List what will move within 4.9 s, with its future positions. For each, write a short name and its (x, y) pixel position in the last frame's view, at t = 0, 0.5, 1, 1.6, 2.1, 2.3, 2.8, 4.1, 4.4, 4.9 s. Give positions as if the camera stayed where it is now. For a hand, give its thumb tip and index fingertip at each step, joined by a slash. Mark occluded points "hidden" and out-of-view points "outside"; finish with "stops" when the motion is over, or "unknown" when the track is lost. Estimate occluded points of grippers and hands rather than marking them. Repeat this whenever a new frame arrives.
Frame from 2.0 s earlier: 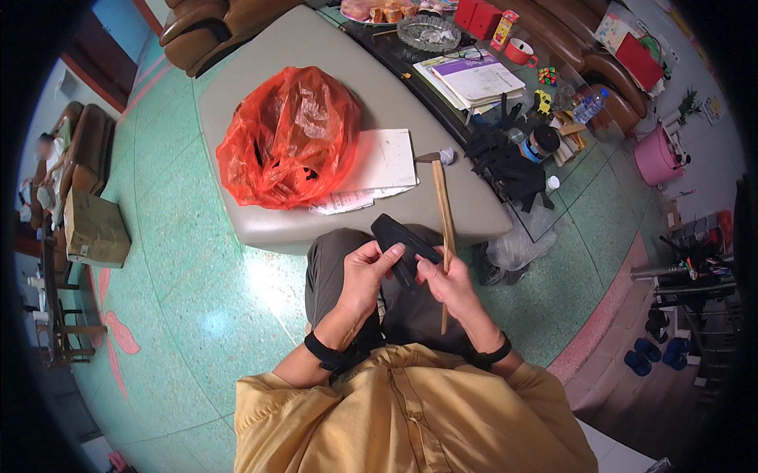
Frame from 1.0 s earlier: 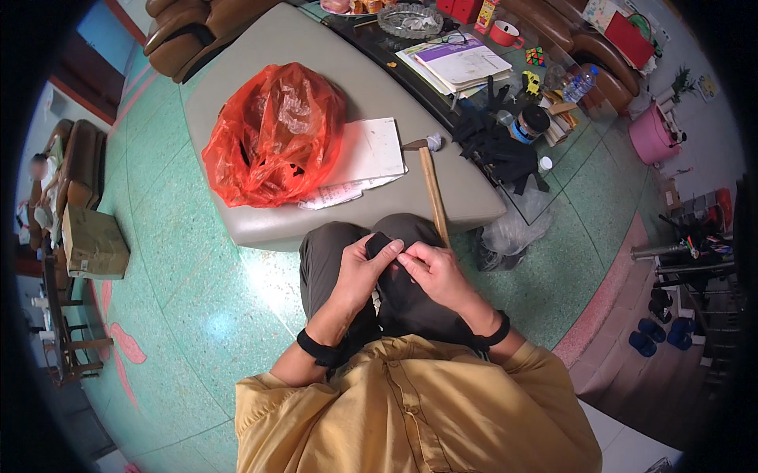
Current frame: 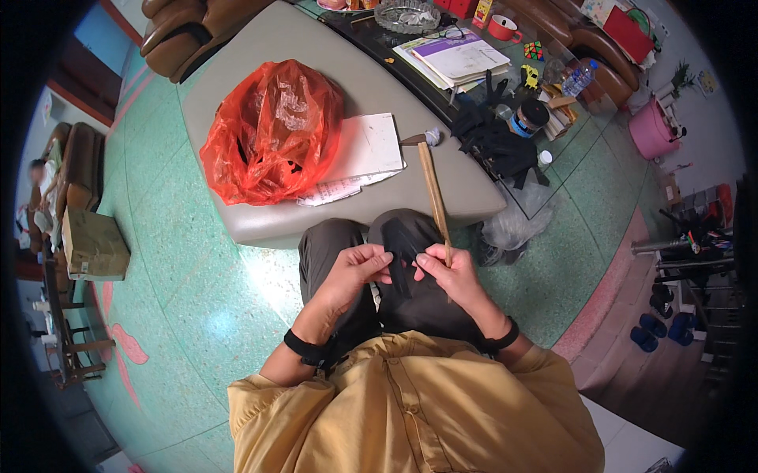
black V-shaped fabric piece: (402, 245) (414, 248) (424, 239) (412, 224) (396, 238) (399, 237) (410, 233) (380, 157) stops
hammer with wooden handle: (430, 175) (430, 175) (430, 175) (430, 175) (430, 175) (430, 175) (430, 175) (397, 165) (397, 169) (393, 152)
thin wooden stick: (449, 265) (449, 254) (454, 250) (453, 267) (439, 268) (443, 271) (442, 261) hidden hidden hidden
left hand: (388, 251)/(394, 260) (408, 280)/(407, 284) (403, 289)/(408, 280) (396, 271)/(390, 278) (381, 225)/(390, 229) (382, 235)/(388, 241) (394, 247)/(398, 244) (372, 174)/(361, 150) (373, 173)/(357, 149) (364, 178)/(350, 153)
right hand: (420, 258)/(421, 268) (422, 235)/(441, 251) (425, 232)/(445, 246) (420, 252)/(425, 264) (408, 266)/(435, 275) (413, 266)/(435, 277) (416, 239)/(421, 255) (414, 204)/(427, 207) (414, 204)/(426, 207) (408, 192)/(420, 202)

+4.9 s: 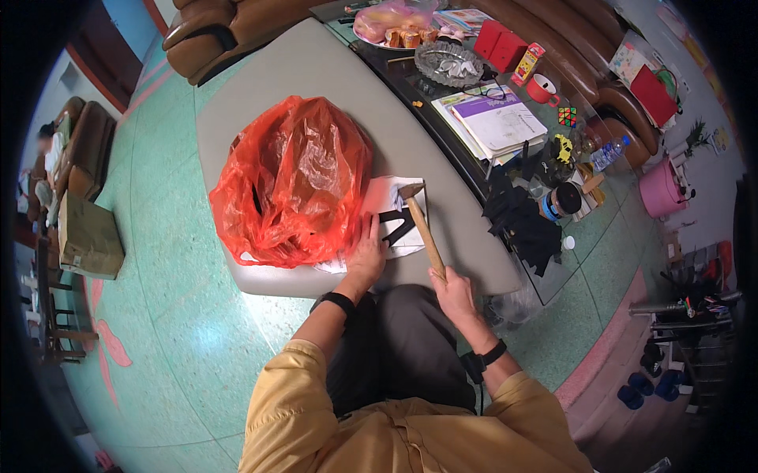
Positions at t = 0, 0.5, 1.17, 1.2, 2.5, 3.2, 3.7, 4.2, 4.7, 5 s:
hammer with wooden handle: (422, 226) (407, 232) (440, 242) (436, 242) (431, 246) (426, 228) (405, 232) (434, 227) (428, 248) (421, 256)
right hand: (431, 271)/(440, 279) (424, 270)/(437, 277) (445, 279)/(455, 285) (445, 280)/(455, 285) (444, 282)/(456, 286) (431, 272)/(440, 280) (418, 274)/(429, 280) (442, 265)/(452, 273) (442, 285)/(453, 289) (436, 294)/(449, 297)

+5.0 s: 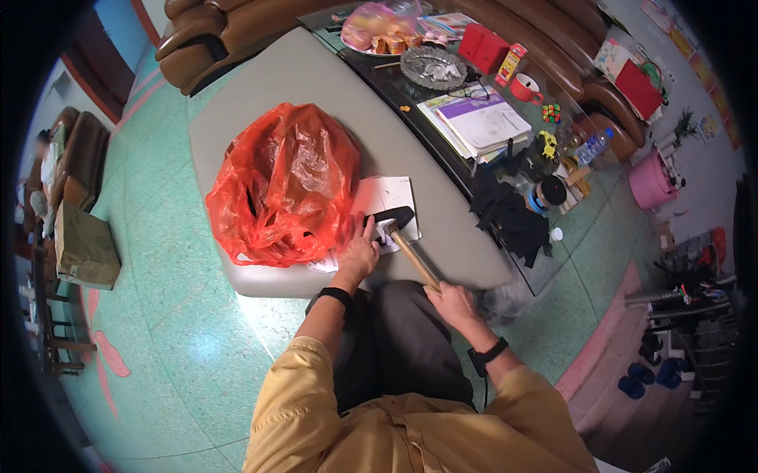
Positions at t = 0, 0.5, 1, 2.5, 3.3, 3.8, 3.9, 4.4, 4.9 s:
black V-shaped fabric piece: (399, 215) (391, 218) (392, 213) (389, 216) (395, 211) (422, 246) (429, 255) (415, 287) (516, 247)
hammer with wooden handle: (410, 252) (419, 232) (408, 224) (418, 237) (443, 237) (443, 249) stops
thin wooden stick: hidden hidden hidden hidden hidden (464, 295) (466, 301) (497, 297) (521, 294)
left hand: (374, 244)/(370, 217) (383, 241)/(366, 212) (380, 243)/(359, 212) (383, 238)/(369, 214) (373, 225)/(369, 218) (404, 285)/(398, 284) (411, 298)/(407, 295) (418, 293)/(414, 302) (399, 295)/(402, 296)
right hand: (426, 288)/(440, 292) (428, 269)/(439, 275) (417, 263)/(426, 270) (431, 270)/(442, 276) (448, 282)/(459, 282) (446, 273)/(444, 282) (441, 285)/(445, 293) (436, 315)/(437, 318) (516, 266)/(512, 268)

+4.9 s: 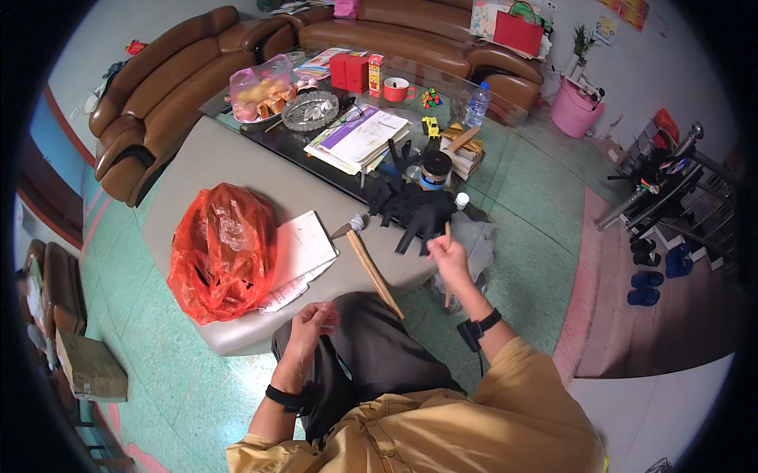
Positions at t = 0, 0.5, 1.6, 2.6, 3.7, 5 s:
thin wooden stick: (448, 265) (457, 270) (420, 280) (381, 321) (367, 313) (367, 335)
black V-shaped fabric piece: hidden hidden hidden (351, 303) (336, 322) (339, 327)
left hand: (326, 307)/(333, 308) (229, 296)/(229, 289) (257, 284)/(251, 282) (310, 322)/(314, 321) (321, 317)/(328, 316) (325, 320)/(333, 321)
right hand: (429, 243)/(428, 247) (441, 250)/(439, 250) (405, 278)/(403, 279) (362, 310)/(361, 318) (354, 313)/(363, 306) (353, 332)/(364, 339)

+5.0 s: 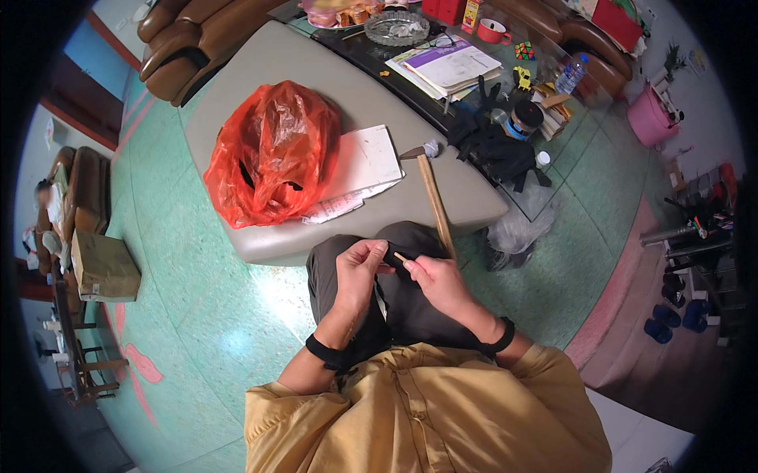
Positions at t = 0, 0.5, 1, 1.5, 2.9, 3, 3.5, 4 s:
thin wooden stick: (423, 270) (425, 265) (429, 268) (446, 273) (414, 273) (414, 273) (414, 268) (414, 262)
left hand: (383, 242)/(390, 246) (399, 253)/(402, 243) (400, 256)/(399, 244) (394, 249)/(394, 251) (380, 242)/(385, 244) (382, 244)/(386, 243) (392, 257)/(392, 249) (383, 246)/(388, 244)

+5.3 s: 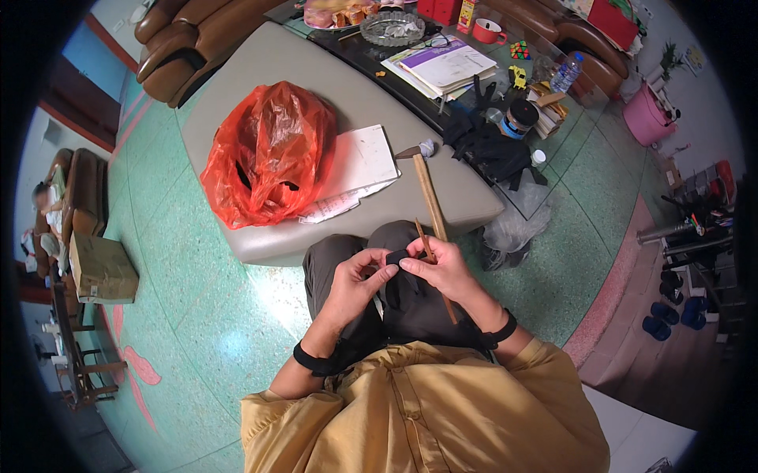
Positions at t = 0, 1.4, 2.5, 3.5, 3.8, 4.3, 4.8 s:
thin wooden stick: (436, 272) (430, 275) (451, 269) (450, 275) stops
black V-shaped fabric piece: (397, 261) (400, 276) (409, 275) (405, 277) (405, 280) (406, 283) (411, 289)
left hand: (393, 266)/(395, 258) (391, 263)/(392, 268) (380, 274)/(382, 269) (390, 280)/(391, 273) (389, 280)/(390, 275) (397, 281)/(398, 278) (400, 286)/(399, 283)
right hand: (404, 263)/(408, 256) (412, 274)/(414, 267) (422, 266)/(428, 252) (426, 271)/(432, 268) (424, 276)/(426, 272) (417, 277)/(422, 276) (422, 280)/(431, 283)

